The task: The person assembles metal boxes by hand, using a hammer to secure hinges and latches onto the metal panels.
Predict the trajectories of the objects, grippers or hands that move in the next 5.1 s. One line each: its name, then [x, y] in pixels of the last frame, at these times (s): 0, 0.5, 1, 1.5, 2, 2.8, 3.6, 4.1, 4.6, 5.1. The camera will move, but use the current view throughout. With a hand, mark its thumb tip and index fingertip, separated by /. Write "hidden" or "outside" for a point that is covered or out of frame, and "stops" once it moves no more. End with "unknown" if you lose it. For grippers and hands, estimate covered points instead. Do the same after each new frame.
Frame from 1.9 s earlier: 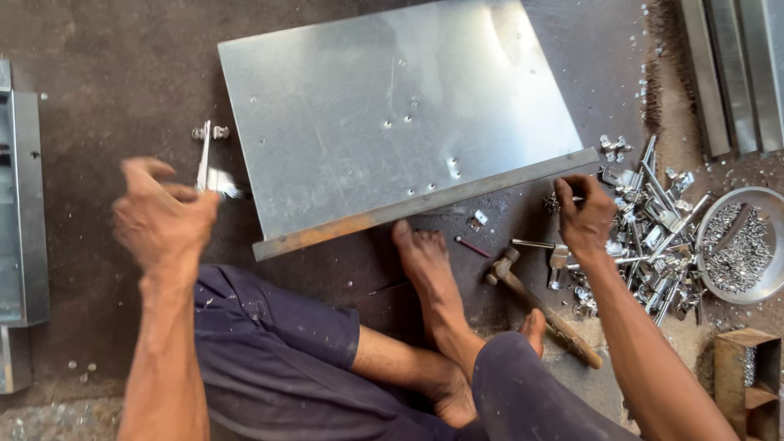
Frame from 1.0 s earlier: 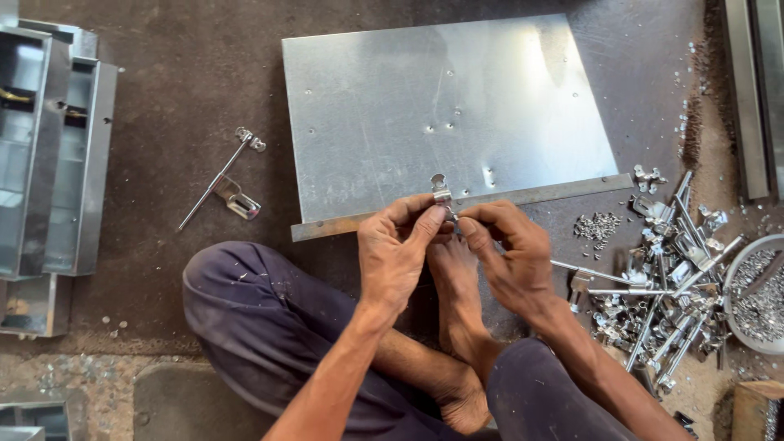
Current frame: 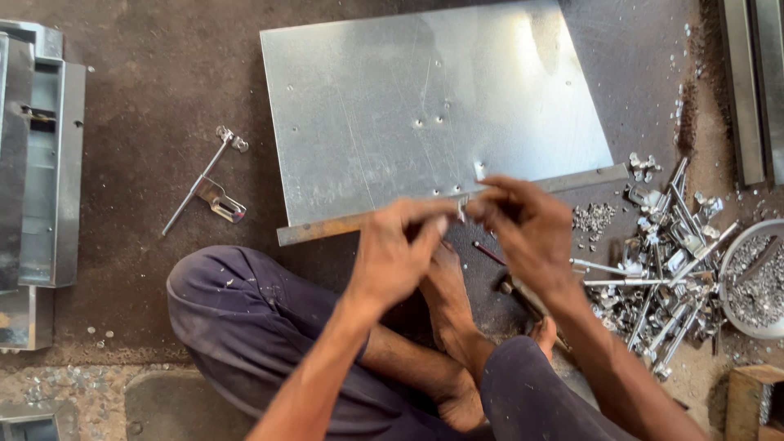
galvanized metal door panel: [431, 119] [431, 119] [440, 120] [645, 27] [475, 137] [394, 82] [385, 119] [376, 97] [390, 102] [382, 113]
wooden-handled hammer: [529, 304] [529, 304] [529, 304] [529, 304] [529, 304] [529, 304] [548, 327] [555, 335] [491, 243] [485, 245]
small shiny latch bracket: [461, 208] [446, 187] [450, 192] hidden hidden hidden hidden hidden hidden hidden
left hand: [444, 219]/[452, 202] [433, 184]/[435, 175] [431, 272]/[431, 265] [532, 263]/[561, 278] [402, 211]/[401, 204] [390, 130]/[399, 135] [404, 222]/[402, 223] [407, 205]/[404, 196] [411, 204]/[406, 193] [412, 221]/[411, 212]
right hand: [473, 206]/[474, 188] [460, 184]/[461, 175] [456, 228]/[452, 191] [651, 111]/[710, 88] [517, 203]/[507, 196] [416, 202]/[441, 165] [508, 215]/[517, 207] [559, 359]/[573, 339] [507, 287]/[506, 299] [503, 291]/[503, 308]

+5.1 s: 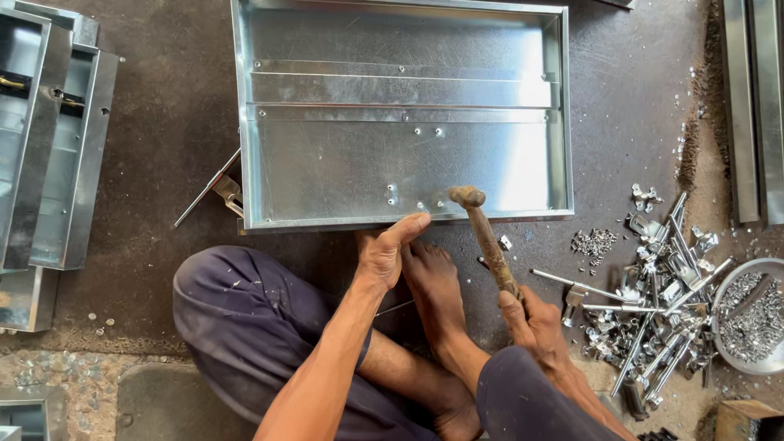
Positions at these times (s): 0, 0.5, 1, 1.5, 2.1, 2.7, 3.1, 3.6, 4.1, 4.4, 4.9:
galvanized metal door panel: [402, 113] [407, 123] [413, 119] [449, 121] [461, 111] [472, 107] [473, 124] [479, 123] [469, 114] stops
wooden-handled hammer: [492, 251] [487, 252] [589, 340] [638, 135] [609, 177] [596, 230] [609, 247] [647, 322] [705, 320] stops
small shiny latch staple: [503, 243] [503, 243] [503, 243] [503, 243] [503, 243] [503, 243] [503, 243] [503, 243] [506, 256] [508, 264] [509, 252]
left hand: [421, 223]/[419, 214] [424, 229]/[415, 212] [425, 230]/[415, 216] [430, 198]/[432, 204] [443, 216]/[429, 198] [438, 220]/[425, 201] [436, 221]/[424, 204] [446, 239]/[436, 243] [516, 260]/[521, 254] [514, 266]/[514, 254] [513, 259]/[516, 254]
right hand: [507, 297]/[505, 314] [500, 294]/[502, 288] [504, 292]/[509, 299] [556, 194]/[574, 201] [553, 250]/[550, 259] [537, 295]/[533, 305] [544, 303]/[540, 303] [582, 365]/[590, 375] [595, 278]/[598, 269] [588, 267]/[591, 255] [528, 271]/[525, 266]

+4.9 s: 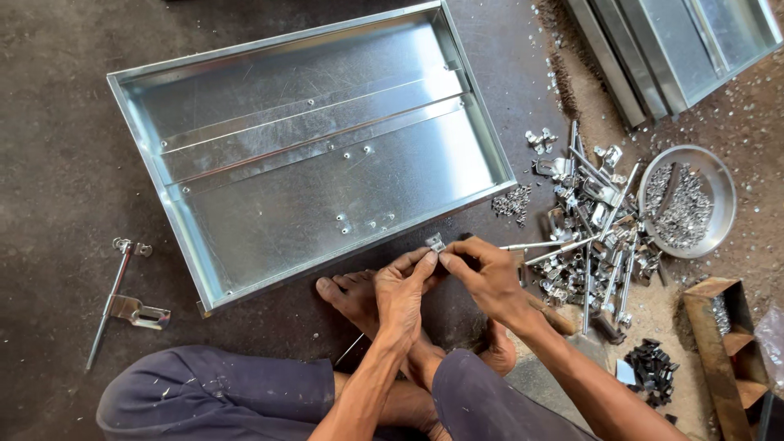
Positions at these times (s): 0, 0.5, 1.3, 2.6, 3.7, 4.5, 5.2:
galvanized metal door panel: [312, 149] [312, 149] [355, 136] [355, 170] [341, 133] [335, 157] [338, 147]
wooden-handled hammer: [533, 303] [533, 303] [533, 303] [533, 303] [533, 303] [533, 303] [414, 276]
small shiny latch staple: [435, 244] [433, 260] [412, 229] hidden hidden hidden hidden
left hand: [430, 257]/[433, 249] [425, 267]/[428, 259] [329, 229]/[350, 200] [323, 236]/[324, 225] [318, 206]/[322, 200] [349, 267]/[345, 257] [346, 261]/[342, 249]
right hand: [449, 261]/[446, 256] [445, 259]/[438, 251] [430, 244]/[421, 221] [409, 215]/[389, 205] [387, 195]/[382, 193] [447, 243]/[460, 223] [457, 297]/[468, 306]

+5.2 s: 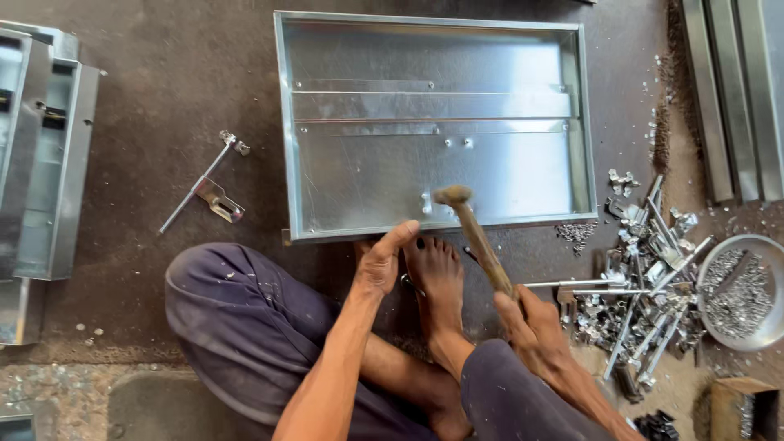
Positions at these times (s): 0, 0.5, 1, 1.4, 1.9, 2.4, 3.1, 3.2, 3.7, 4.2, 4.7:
galvanized metal door panel: [436, 125] [431, 126] [436, 117] [422, 144] [477, 115] [458, 131] [445, 128] [441, 127] [439, 116] [438, 104] [444, 112]
wooden-handled hammer: [485, 255] [469, 236] [656, 351] [544, 305] [559, 280] [559, 280] [559, 280] [559, 280] [560, 284] [483, 231] [467, 226]
left hand: [409, 232]/[407, 220] [405, 226]/[404, 214] [406, 229]/[403, 221] [395, 224]/[402, 225] [411, 122]/[428, 127] [409, 196]/[423, 201] [381, 220]/[389, 227] [300, 151]/[270, 144] [346, 171]/[306, 186] [350, 172]/[317, 181] [354, 176]/[312, 190]
right hand: [504, 300]/[509, 314] [491, 276]/[505, 298] [480, 291]/[483, 291] [561, 347]/[576, 355] [379, 217]/[392, 159] [435, 218]/[447, 186] [417, 215]/[426, 191] [423, 223]/[432, 194] [568, 316]/[579, 307] [501, 279]/[488, 290] [498, 270]/[510, 297]

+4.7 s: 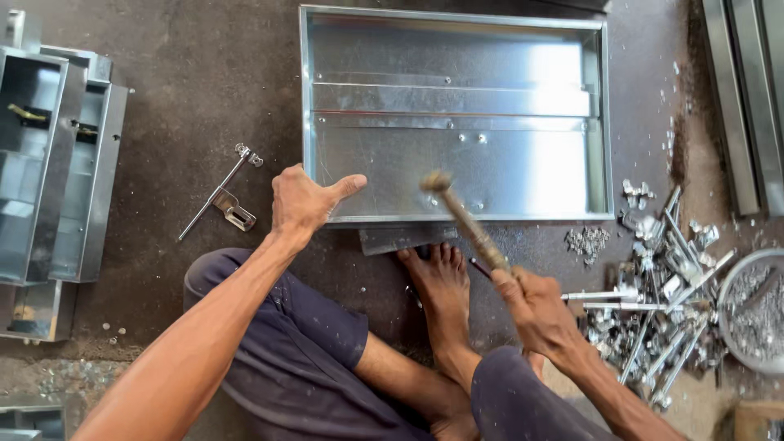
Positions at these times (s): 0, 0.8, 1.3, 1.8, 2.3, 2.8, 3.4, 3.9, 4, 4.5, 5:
galvanized metal door panel: [456, 118] [454, 120] [472, 118] [479, 109] [477, 117] [486, 136] [447, 168] [458, 182] [471, 167] stops
wooden-handled hammer: [475, 235] [511, 262] [495, 238] [505, 245] [545, 278] [577, 311] stops
latch bolt rod with hasp: [220, 196] [220, 196] [220, 196] [220, 196] [220, 196] [220, 196] [220, 196] [209, 213] [221, 206] [244, 200] [244, 208]
small shiny latch bracket: hidden hidden hidden hidden hidden hidden [334, 87] [361, 144] [384, 129] stops
small shiny latch staple: hidden hidden hidden hidden hidden hidden hidden [380, 183] [399, 173] stops
left hand: [363, 181]/[323, 193] [368, 180]/[326, 183] [378, 175]/[336, 187] [378, 172]/[343, 171] [363, 245]/[409, 157] [392, 223]/[395, 210] [317, 149]/[351, 181] [248, 160]/[237, 151] [257, 169]/[248, 161] [281, 171]/[274, 165] [285, 179]/[278, 167]
right hand: [507, 280]/[519, 307] [526, 305]/[529, 320] [521, 279]/[514, 286] [521, 292]/[522, 297] [561, 324]/[577, 309] [500, 291]/[502, 278] [484, 343]/[480, 302] [520, 312]/[537, 340] [550, 329]/[549, 328] [631, 211]/[638, 210] [601, 229]/[603, 225]

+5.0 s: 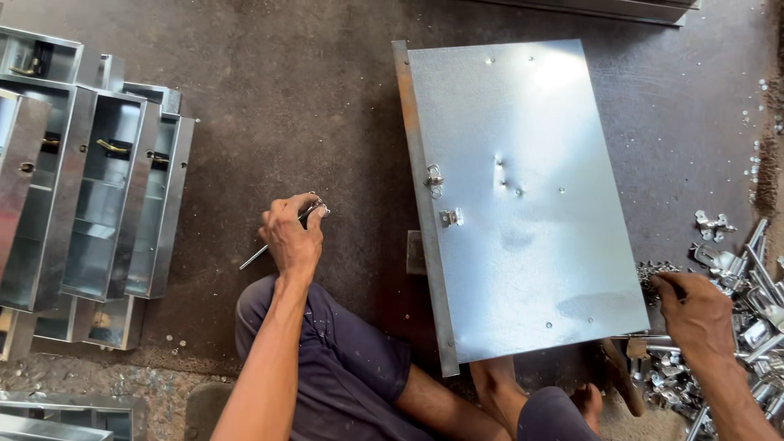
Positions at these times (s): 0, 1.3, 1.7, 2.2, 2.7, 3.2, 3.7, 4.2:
latch bolt rod with hasp: [282, 235] [508, 190] [504, 192] [494, 177] [515, 182] [506, 180] stops
left hand: [324, 211]/[318, 198] [573, 200]/[576, 203] [569, 197]/[572, 198] [504, 179]/[504, 174] [516, 186]/[516, 174] [518, 181]/[513, 170] [514, 179]/[516, 165] [514, 178]/[510, 172]
right hand: [656, 280]/[658, 274] [656, 218]/[659, 221] [625, 204]/[628, 209] [556, 179]/[556, 176] [531, 167]/[530, 168] [532, 167]/[524, 162] [547, 179]/[539, 175] [531, 187]/[532, 176]

